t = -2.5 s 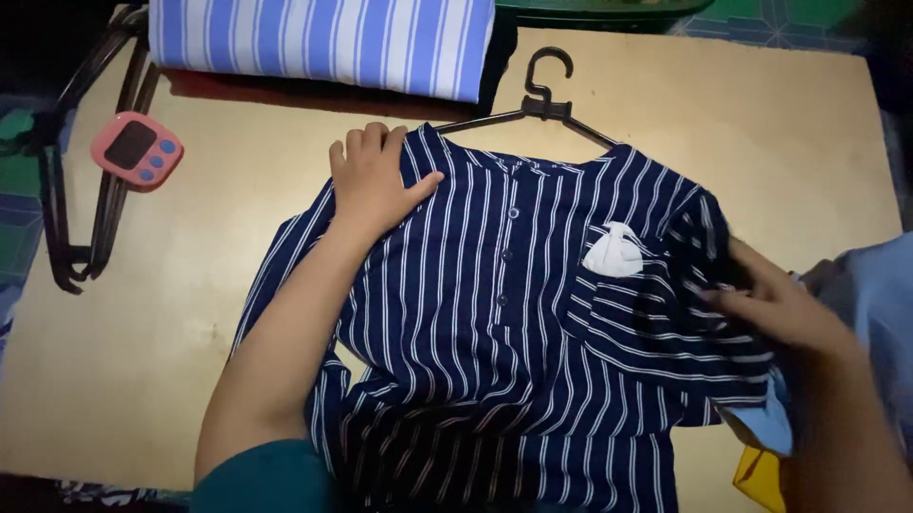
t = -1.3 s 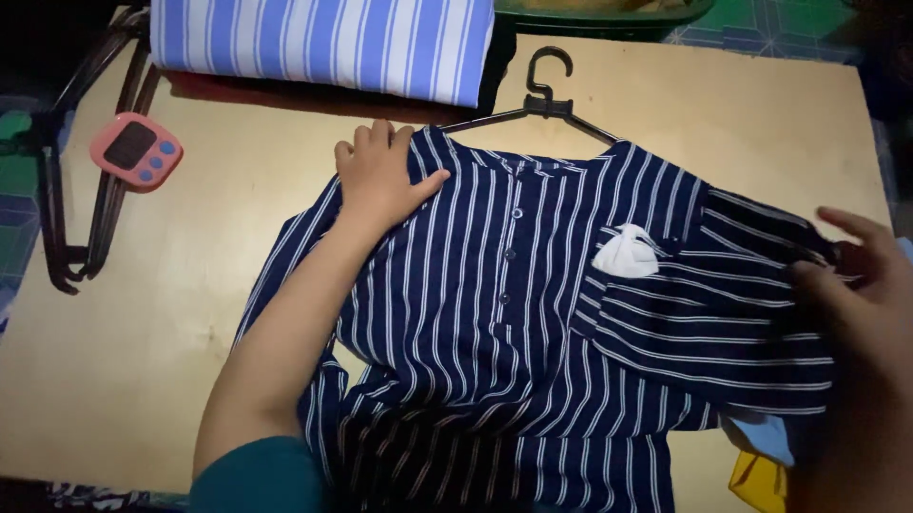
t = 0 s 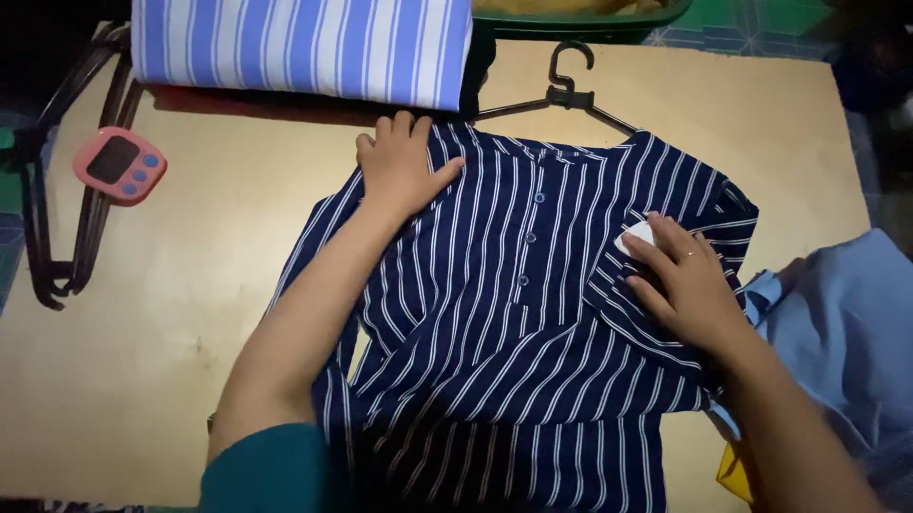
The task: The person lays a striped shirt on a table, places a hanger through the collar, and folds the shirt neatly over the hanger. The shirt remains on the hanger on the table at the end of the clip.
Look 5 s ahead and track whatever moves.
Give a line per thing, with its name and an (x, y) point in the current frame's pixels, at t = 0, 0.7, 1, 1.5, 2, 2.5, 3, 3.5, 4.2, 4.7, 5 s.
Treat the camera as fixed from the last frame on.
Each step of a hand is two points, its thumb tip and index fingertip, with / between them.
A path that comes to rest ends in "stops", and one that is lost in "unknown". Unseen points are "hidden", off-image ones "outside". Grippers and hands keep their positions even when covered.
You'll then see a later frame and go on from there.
left hand: (459, 163)/(427, 125) (395, 258)/(396, 214) (397, 258)/(396, 216) (396, 259)/(397, 216) (396, 260)/(396, 217) (396, 259)/(397, 218) (396, 258)/(396, 217) (331, 257)/(329, 229) (233, 280)/(287, 229) (365, 310)/(369, 291) (342, 349)/(323, 370)
right hand: (629, 280)/(623, 236) (633, 277)/(626, 238) (632, 277)/(625, 237) (637, 273)/(637, 236) (636, 275)/(637, 236) (634, 272)/(648, 221) (636, 275)/(643, 246) (663, 264)/(651, 239) (635, 272)/(649, 236) (669, 267)/(668, 229) (666, 368)/(671, 364)

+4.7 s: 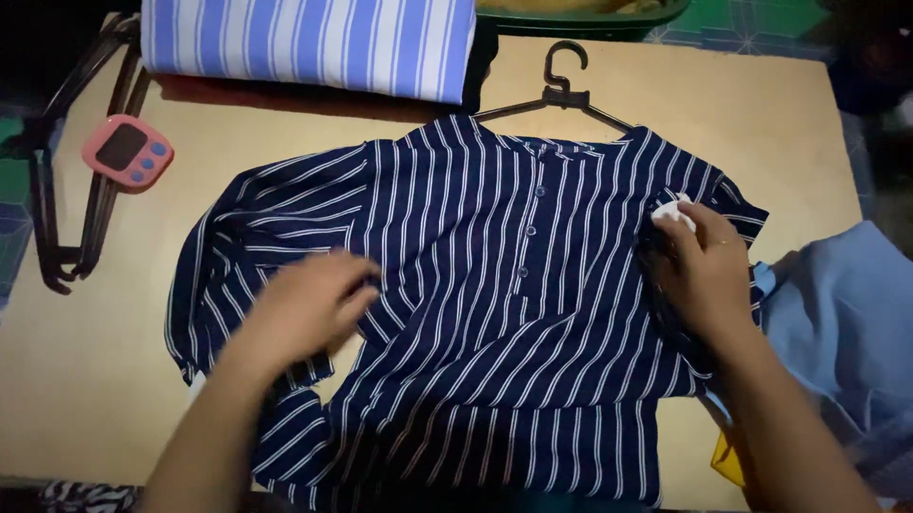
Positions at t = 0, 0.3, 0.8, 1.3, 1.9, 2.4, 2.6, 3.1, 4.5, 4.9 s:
black plastic hanger: (565, 98) (565, 98) (565, 98) (565, 98) (565, 98) (565, 98) (565, 98) (565, 98) (544, 69) (546, 68)
folded clothes stack with blue-and-white striped top: (311, 47) (311, 47) (311, 47) (311, 47) (311, 47) (311, 47) (311, 47) (311, 47) (301, 29) (287, 22)
left hand: (370, 294)/(374, 276) (347, 331)/(328, 353) (387, 366)/(374, 326) (365, 346)/(357, 349) (262, 333)/(255, 287) (296, 378)/(297, 372) (305, 354)/(305, 343) (447, 220)/(449, 176) (390, 66)/(430, 19) (378, 61)/(406, 21)
right hand: (666, 255)/(665, 218) (663, 353)/(667, 350) (666, 378)/(666, 358) (650, 371)/(673, 321) (820, 358)/(809, 330) (842, 394)/(816, 380) (760, 386)/(750, 375) (644, 160)/(647, 142) (622, 126)/(624, 100) (623, 125)/(625, 100)

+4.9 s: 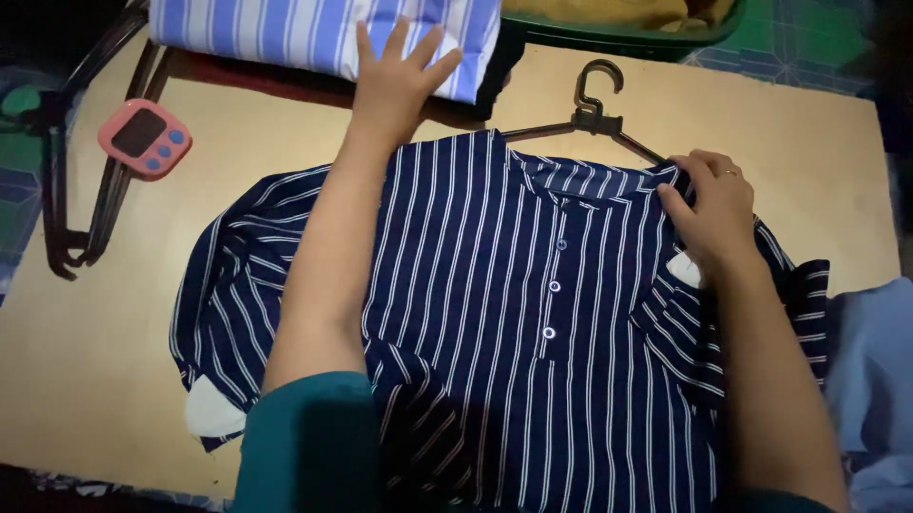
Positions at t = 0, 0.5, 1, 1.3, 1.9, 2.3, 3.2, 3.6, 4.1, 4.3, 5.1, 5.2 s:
black plastic hanger: (596, 123) (599, 122) (598, 124) (636, 103) (599, 128) stops
folded clothes stack with blue-and-white striped top: (328, 33) (304, 19) (306, 26) (303, 58) stops
left hand: (418, 85)/(454, 50) (387, 76)/(430, 35) (409, 101)/(420, 69) (372, 156)/(364, 147) (361, 177)/(356, 163) (360, 175)/(356, 167) (362, 177)/(359, 165) (362, 177)/(358, 165) (361, 176)/(357, 163) (370, 173)/(366, 147) (598, 267)/(591, 244) (600, 272)/(591, 245)
right hand: (668, 191)/(674, 163) (669, 190)/(675, 162) (688, 183)/(682, 168) (711, 177)/(713, 157) (690, 180)/(695, 167) (751, 310)/(772, 274) (723, 318)/(742, 284) (774, 321)/(777, 294) (730, 319)/(734, 283) (732, 315)/(730, 277) (698, 282)/(696, 245) (764, 267)/(779, 238)

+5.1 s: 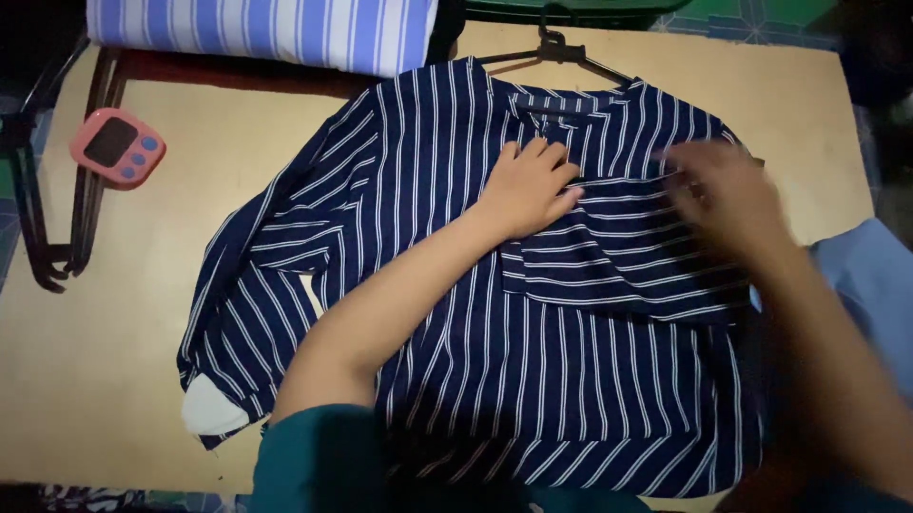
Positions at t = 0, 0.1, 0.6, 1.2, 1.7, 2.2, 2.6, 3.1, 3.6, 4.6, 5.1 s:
left hand: (579, 191)/(570, 172) (582, 196)/(570, 172) (563, 168)/(561, 156) (512, 144)/(511, 119) (518, 144)/(515, 127) (540, 155)/(530, 136) (544, 161)/(533, 140) (538, 166)/(528, 148) (535, 161)/(523, 147) (490, 115)/(487, 103) (446, 102)/(438, 63)
right hand: (678, 191)/(671, 156) (739, 167)/(749, 136) (752, 161)/(751, 165) (763, 175)/(760, 160) (702, 305)/(710, 269) (754, 305)/(757, 278) (756, 234)/(777, 220) (747, 163)/(752, 153) (755, 161)/(748, 154) (743, 154)/(755, 132) (709, 164)/(714, 133)

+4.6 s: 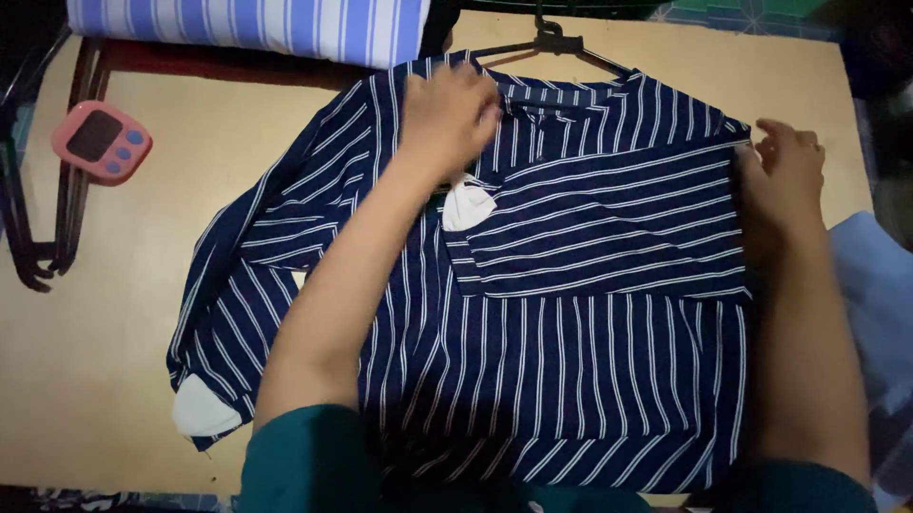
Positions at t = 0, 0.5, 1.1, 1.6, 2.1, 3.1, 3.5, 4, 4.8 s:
left hand: (487, 108)/(484, 96) (442, 95)/(433, 54) (443, 90)/(428, 54) (444, 95)/(434, 60) (454, 93)/(448, 54) (574, 236)/(593, 184) (583, 231)/(599, 181) (598, 265)/(616, 213) (593, 268)/(609, 217)
right hand: (745, 149)/(757, 126) (710, 160)/(716, 128) (703, 161)/(702, 141) (701, 164)/(700, 141) (739, 149)/(740, 128) (717, 271)/(716, 232) (725, 277)/(723, 234) (646, 266)/(661, 214) (616, 230)/(624, 178)

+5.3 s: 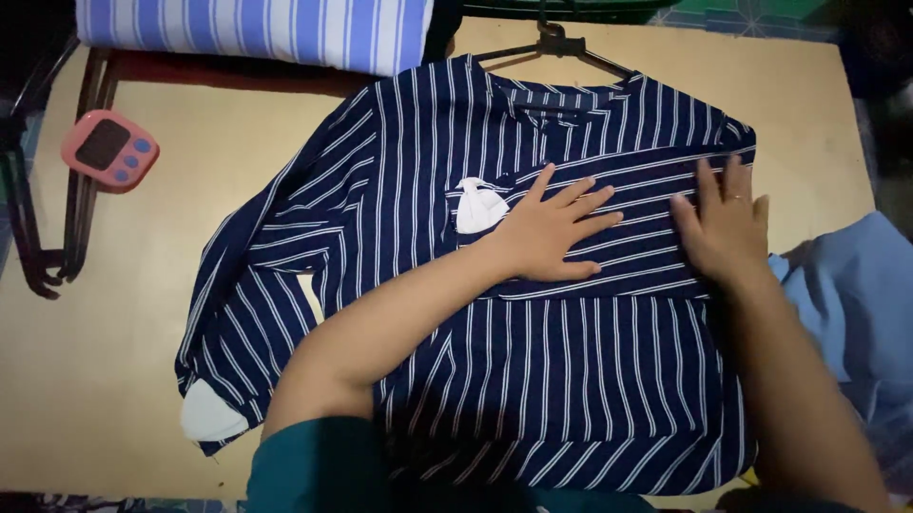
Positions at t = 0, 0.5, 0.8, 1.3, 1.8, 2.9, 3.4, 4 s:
left hand: (595, 270)/(615, 220) (594, 271)/(614, 219) (596, 271)/(617, 214) (564, 259)/(582, 214) (491, 257)/(505, 209) (505, 196)/(511, 166) (541, 183)/(546, 140) (548, 206)/(552, 153)
right hand: (673, 199)/(699, 164) (626, 201)/(640, 154) (653, 183)/(673, 140) (659, 179)/(689, 140) (658, 181)/(688, 140) (678, 180)/(697, 145) (704, 172)/(745, 135) (711, 175)/(750, 151)

